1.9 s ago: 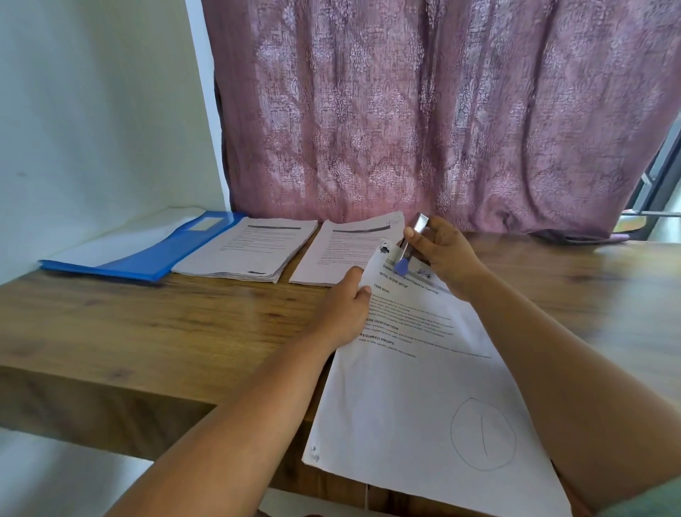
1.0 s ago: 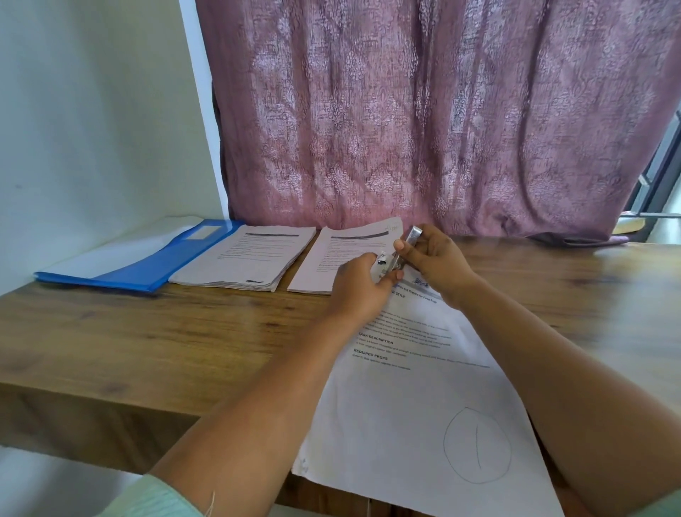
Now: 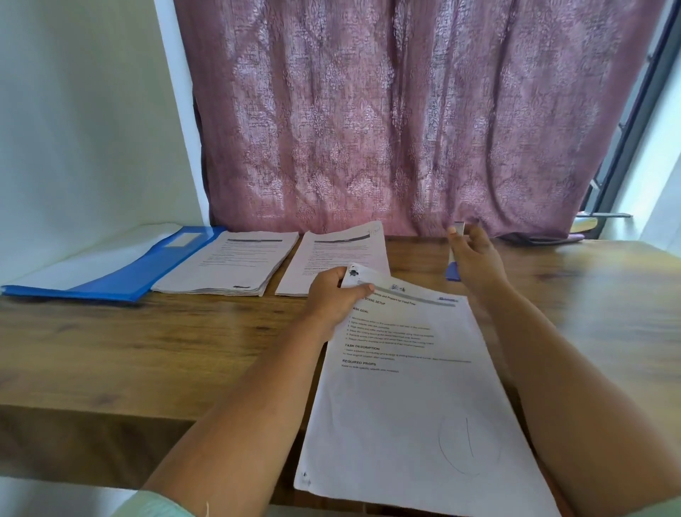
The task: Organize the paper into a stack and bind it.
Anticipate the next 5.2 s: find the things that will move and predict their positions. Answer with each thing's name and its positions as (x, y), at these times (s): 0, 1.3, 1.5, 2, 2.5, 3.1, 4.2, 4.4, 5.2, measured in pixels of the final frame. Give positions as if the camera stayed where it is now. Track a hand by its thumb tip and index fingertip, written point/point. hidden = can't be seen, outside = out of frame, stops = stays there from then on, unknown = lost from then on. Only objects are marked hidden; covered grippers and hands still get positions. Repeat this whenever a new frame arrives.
stack of printed papers: (415, 384) (412, 326) (426, 285) (453, 275) (457, 266) (452, 267) (448, 264) (450, 265) (366, 247)
blue and silver stapler: (455, 254) (616, 348) (616, 348) (616, 348) (616, 348) (616, 348) (616, 348) (616, 348) hidden
left hand: (373, 283)/(368, 276) (327, 260)/(334, 257) (358, 257)/(370, 261) (407, 285)/(409, 278) (422, 273)/(417, 269) (433, 291)/(415, 273) (421, 287)/(416, 283) (424, 289)/(417, 272) (134, 313)/(129, 291)
right hand: (451, 226)/(452, 238) (473, 335)/(469, 318) (485, 305)/(479, 292) (501, 267)/(505, 266) (503, 277)/(503, 270) (501, 275)/(512, 273) (505, 290)/(489, 275) (504, 286)/(493, 270) (269, 286)/(262, 279)

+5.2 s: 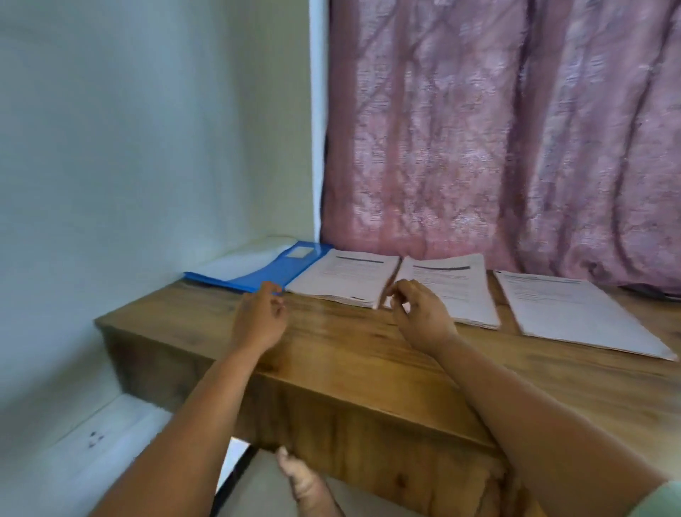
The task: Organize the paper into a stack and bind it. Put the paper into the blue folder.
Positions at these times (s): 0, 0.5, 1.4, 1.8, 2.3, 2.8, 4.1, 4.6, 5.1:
blue folder with white flap: (261, 267) (261, 267) (263, 264) (262, 261) (260, 238) (336, 264) (459, 267) (449, 364) (443, 372)
left hand: (285, 306)/(282, 288) (280, 299)/(265, 272) (267, 288)/(273, 274) (261, 283)/(269, 265) (246, 268)/(249, 257) (300, 265)/(301, 246) (455, 298)/(421, 262) (407, 338)/(374, 300) (428, 323)/(419, 284)
right hand: (394, 300)/(387, 294) (298, 305)/(301, 307) (329, 297)/(324, 283) (339, 300)/(327, 289) (341, 301)/(329, 285) (428, 248)/(422, 265) (557, 341)/(587, 316) (474, 364)/(483, 311) (448, 396)/(446, 350)

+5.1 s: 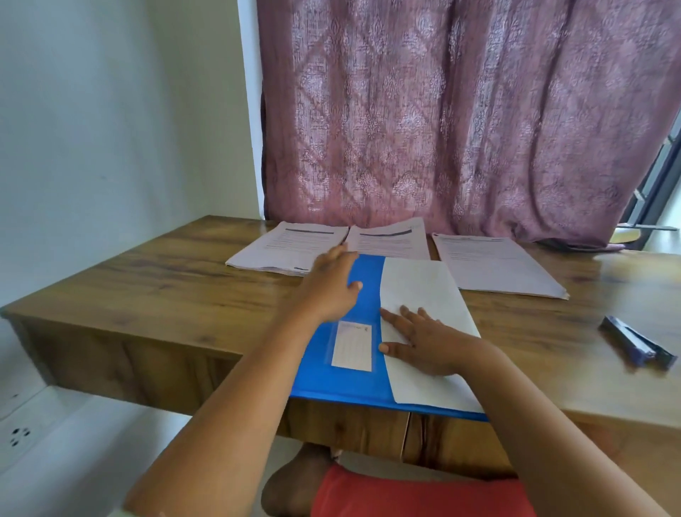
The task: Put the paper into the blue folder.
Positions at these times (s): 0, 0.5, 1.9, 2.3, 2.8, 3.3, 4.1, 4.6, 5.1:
blue folder with white flap: (385, 330) (387, 330) (433, 337) (428, 351) (425, 346) (430, 344) (388, 339) (396, 346) (389, 343)
left hand: (360, 282)/(352, 247) (362, 313)/(360, 291) (396, 307)/(392, 284) (423, 358)/(430, 343) (419, 363)/(420, 342) (411, 372)/(416, 351) (347, 259)/(323, 225) (414, 368)/(409, 318) (400, 362)/(399, 318)
right hand: (380, 348)/(380, 307) (367, 295)/(388, 298) (427, 289)/(425, 288) (438, 319)/(432, 319) (428, 316)/(427, 320) (434, 267)/(444, 283) (516, 237)/(510, 245) (530, 304)/(526, 299) (450, 312)/(448, 299)

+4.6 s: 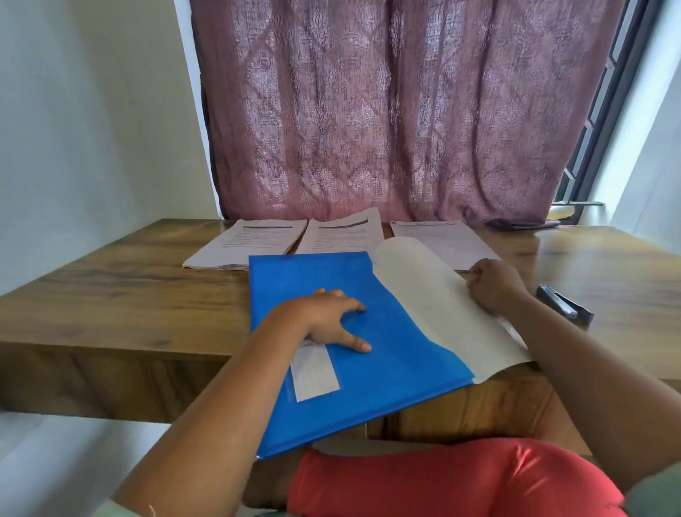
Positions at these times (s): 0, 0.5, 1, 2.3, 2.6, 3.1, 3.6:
blue folder with white flap: (356, 330) (350, 329) (344, 334) (347, 332) (345, 328) (350, 357) (346, 335)
stack of printed papers: (247, 241) (247, 241) (247, 241) (232, 202) (234, 167) (354, 270) (398, 276)
left hand: (370, 348)/(365, 303) (357, 344)/(356, 304) (306, 274)/(305, 276) (181, 215)/(179, 209) (193, 205)/(184, 192) (297, 262)/(298, 259) (263, 353)/(246, 338)
right hand: (475, 280)/(473, 276) (404, 294)/(403, 282) (352, 272)/(356, 263) (361, 277)/(358, 270) (360, 261)/(362, 264) (386, 280)/(378, 270) (417, 302)/(414, 285)

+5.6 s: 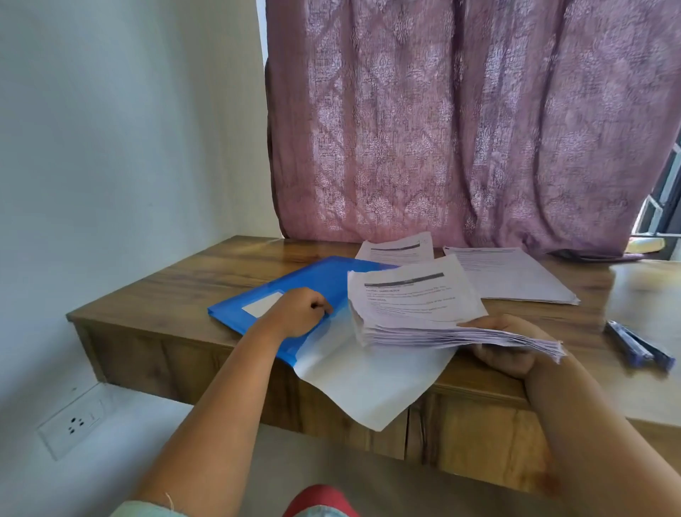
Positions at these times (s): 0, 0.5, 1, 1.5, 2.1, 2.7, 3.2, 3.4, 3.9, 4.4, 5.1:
blue folder with white flap: (314, 298) (311, 297) (306, 294) (303, 299) (313, 307) (308, 305) (302, 316) (299, 324) (270, 315) stops
stack of printed papers: hidden (420, 325) (385, 306) (349, 303) (337, 300) (302, 291) (297, 292) stops
stack of printed papers: (398, 252) (398, 252) (398, 252) (398, 252) (398, 252) (398, 252) (398, 252) (398, 252) (398, 252) (399, 252) (404, 194)
left hand: (316, 309)/(330, 314) (315, 317)/(336, 294) (323, 305)/(340, 284) (326, 314)/(334, 277) (263, 282)/(249, 283) (239, 283)/(234, 278) (265, 309)/(241, 295) (265, 313)/(239, 298) (357, 259)/(343, 254) (369, 262)/(361, 260) (359, 212)/(361, 213)

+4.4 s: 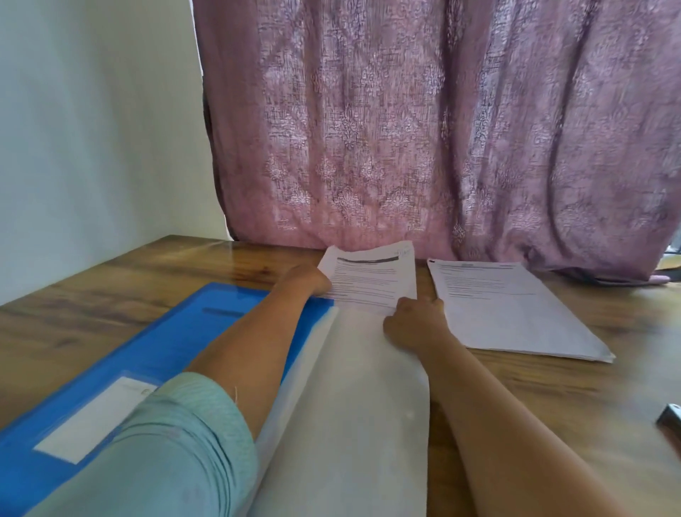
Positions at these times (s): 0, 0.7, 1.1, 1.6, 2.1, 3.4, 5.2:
blue folder with white flap: (197, 357) (197, 357) (197, 357) (197, 357) (197, 357) (197, 357) (116, 438)
stack of printed papers: (369, 277) (378, 200) (399, 187) (404, 217) (419, 188) (402, 280) (363, 375)
left hand: (331, 283)/(322, 278) (315, 218)/(319, 219) (335, 210)/(341, 206) (336, 240)/(345, 240) (343, 219)/(352, 226) (371, 311)/(377, 296) (223, 344)/(212, 378)
right hand: (394, 315)/(399, 312) (401, 283)/(415, 251) (423, 273)/(435, 231) (442, 269)/(453, 258) (463, 236)/(469, 239) (412, 326)/(413, 329) (460, 419)/(421, 378)

